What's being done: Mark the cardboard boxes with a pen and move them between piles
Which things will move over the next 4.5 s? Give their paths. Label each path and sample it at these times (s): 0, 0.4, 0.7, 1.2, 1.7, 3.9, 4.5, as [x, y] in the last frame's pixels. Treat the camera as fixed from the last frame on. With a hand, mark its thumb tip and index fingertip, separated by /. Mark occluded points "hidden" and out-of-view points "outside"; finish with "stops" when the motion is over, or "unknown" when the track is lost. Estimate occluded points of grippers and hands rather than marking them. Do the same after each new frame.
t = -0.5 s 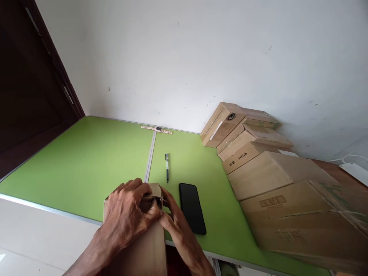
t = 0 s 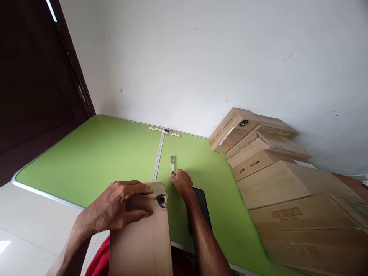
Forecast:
plain cardboard box with torn corner: [141, 234] [142, 238] [142, 239] [142, 237] [142, 228] [240, 162] [237, 149]
pen with black grip: [173, 165] [220, 207] [211, 233] [219, 233] [178, 165] [151, 185] [151, 185]
left hand: [146, 211]/[154, 193] [139, 214]/[150, 193] [143, 211]/[151, 194] [144, 209]/[151, 194] [142, 207]/[149, 194] [225, 159]/[212, 145] [230, 162]/[226, 154]
right hand: [166, 169]/[169, 170] [196, 190]/[192, 191] [178, 209]/[175, 207] [181, 212]/[177, 213] [169, 168]/[172, 177] [254, 173]/[254, 170] [243, 172]/[238, 168]

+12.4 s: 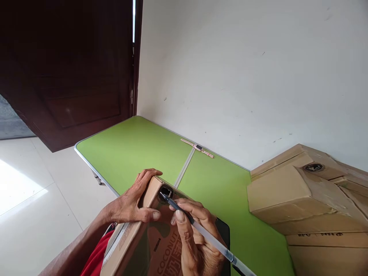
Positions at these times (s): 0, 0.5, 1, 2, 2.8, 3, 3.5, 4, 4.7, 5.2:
green-printed coconut cardboard box: [151, 236] [149, 237] [152, 225] [149, 229] [138, 223] [133, 232] [140, 225] [153, 223] [163, 231] [151, 206]
pen with black grip: [206, 233] [223, 242] [209, 173] [193, 187] stops
black smartphone: [223, 238] [223, 238] [223, 238] [219, 242] [187, 232] [158, 216] [176, 221] [244, 245] [217, 245] [220, 234]
left hand: [161, 215]/[163, 176] [158, 214]/[160, 176] [142, 199]/[148, 173] [145, 194]/[150, 172] [155, 201]/[160, 172] [148, 209]/[164, 178] [155, 201]/[160, 177] [145, 191]/[150, 171] [142, 184]/[151, 167] [116, 191]/[124, 184]
right hand: [179, 211]/[176, 206] [183, 214]/[178, 215] [199, 172]/[198, 176] [204, 248]/[215, 249] [212, 207]/[164, 198] [185, 200]/[159, 186] [201, 201]/[160, 198] [272, 244]/[225, 217] [225, 241]/[225, 250] [172, 219]/[181, 193]

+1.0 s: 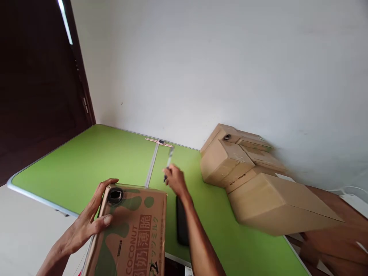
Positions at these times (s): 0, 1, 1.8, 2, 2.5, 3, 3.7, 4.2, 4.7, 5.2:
green-printed coconut cardboard box: [129, 232] [126, 238] [115, 237] [112, 249] [118, 238] [131, 230] [143, 232] [128, 213] [111, 158] [102, 140]
pen with black grip: [169, 163] [161, 180] stops
black smartphone: [182, 222] [185, 218] [106, 227] [96, 224] [113, 221] [189, 211] [186, 221] [188, 210] stops
left hand: [109, 212]/[114, 183] [111, 205]/[116, 181] [119, 208]/[125, 178] [110, 219]/[130, 181] [121, 208]/[126, 182] [111, 203]/[116, 180] [106, 197]/[117, 176] [77, 217]/[91, 204] [106, 186]/[84, 174] [109, 150]/[84, 143]
right hand: [162, 165]/[163, 168] [179, 229]/[188, 225] [160, 193]/[124, 202] [142, 195]/[122, 192] [153, 191]/[121, 204] [208, 201]/[183, 196] [192, 214]/[194, 221] [145, 217]/[149, 190] [127, 153]/[116, 153] [111, 140]/[114, 139]

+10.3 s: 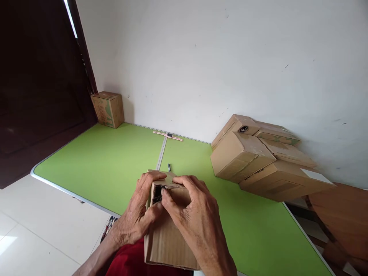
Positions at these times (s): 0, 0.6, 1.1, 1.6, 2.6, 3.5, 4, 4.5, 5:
taped brown cardboard box with corner hole: [170, 226] [158, 230] [169, 235] [145, 220] [156, 228] [153, 225] [156, 221] [158, 216] [154, 222]
pen with black grip: [169, 167] [169, 167] [169, 167] [169, 167] [226, 177] [187, 197] [197, 153] [180, 167] [179, 171]
black smartphone: [203, 206] [203, 206] [203, 206] [203, 206] [203, 206] [203, 206] [203, 206] [203, 206] [195, 209]
left hand: [160, 200]/[166, 180] [151, 189]/[159, 182] [164, 209]/[176, 189] [132, 193]/[136, 175] [145, 213]/[147, 176] [145, 214]/[147, 177] [144, 209]/[144, 178] [143, 212]/[144, 178] [141, 205]/[140, 174]
right hand: [169, 189]/[170, 185] [158, 191]/[160, 190] [171, 205]/[175, 207] [198, 190]/[199, 190] [202, 171]/[198, 173] [166, 201]/[160, 206] [186, 156]/[185, 161] [174, 171]/[178, 170] [186, 210]/[197, 209]

